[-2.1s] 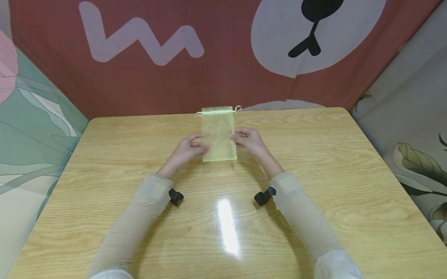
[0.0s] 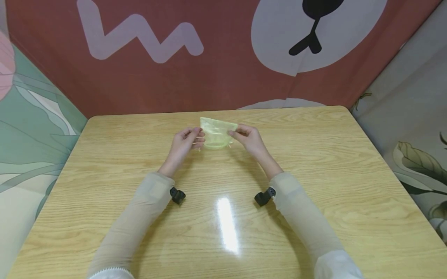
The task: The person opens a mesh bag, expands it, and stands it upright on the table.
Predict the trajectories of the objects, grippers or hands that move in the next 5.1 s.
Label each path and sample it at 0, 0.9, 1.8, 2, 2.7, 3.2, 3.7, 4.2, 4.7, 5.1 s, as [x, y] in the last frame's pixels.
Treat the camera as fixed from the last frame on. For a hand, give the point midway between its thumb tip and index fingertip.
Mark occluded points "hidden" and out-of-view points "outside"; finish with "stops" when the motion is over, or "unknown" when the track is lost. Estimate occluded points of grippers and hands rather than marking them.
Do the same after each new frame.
left hand: [202, 129] [204, 128] [205, 127] [204, 125] [208, 126] [210, 127] [211, 127] [212, 128] [208, 127] [208, 129]
right hand: [232, 135] [228, 125] [225, 128] [222, 129] [226, 126] [225, 127] [223, 126] [226, 126] [226, 126] [225, 130]

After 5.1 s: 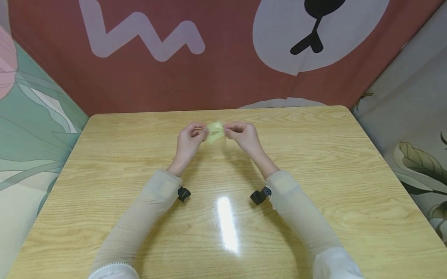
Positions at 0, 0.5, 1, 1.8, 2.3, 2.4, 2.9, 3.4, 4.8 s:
yellow mesh drawstring bag: [215, 131] [217, 132] [217, 131] [221, 131] [217, 132] [217, 132] [218, 129] [216, 126] [218, 120]

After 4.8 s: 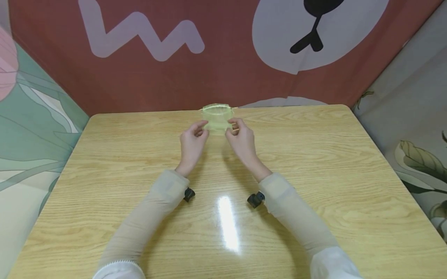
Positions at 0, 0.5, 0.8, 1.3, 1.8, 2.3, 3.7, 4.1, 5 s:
yellow mesh drawstring bag: [218, 119] [219, 124] [219, 121] [218, 119] [217, 124] [220, 116] [218, 114] [219, 111] [221, 110]
right hand: [230, 125] [232, 129] [234, 128] [233, 127] [233, 123] [236, 122] [236, 118] stops

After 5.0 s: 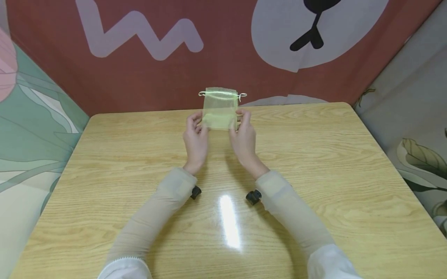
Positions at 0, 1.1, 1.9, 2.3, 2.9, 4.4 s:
left hand: [206, 117] [203, 120] [205, 116] [205, 117] [207, 117] [215, 123]

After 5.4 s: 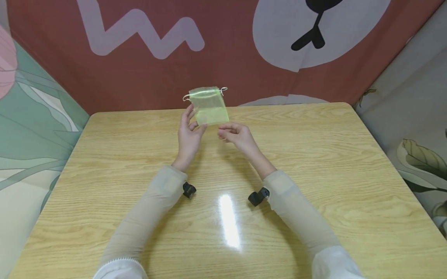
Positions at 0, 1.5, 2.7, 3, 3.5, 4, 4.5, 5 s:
yellow mesh drawstring bag: [209, 107] [216, 109] [219, 120] [218, 122] [219, 124] [222, 124] stops
left hand: [201, 114] [215, 125] stops
right hand: [221, 129] [233, 123] [234, 124] [232, 126] [229, 126] [230, 127] [230, 126] [233, 124]

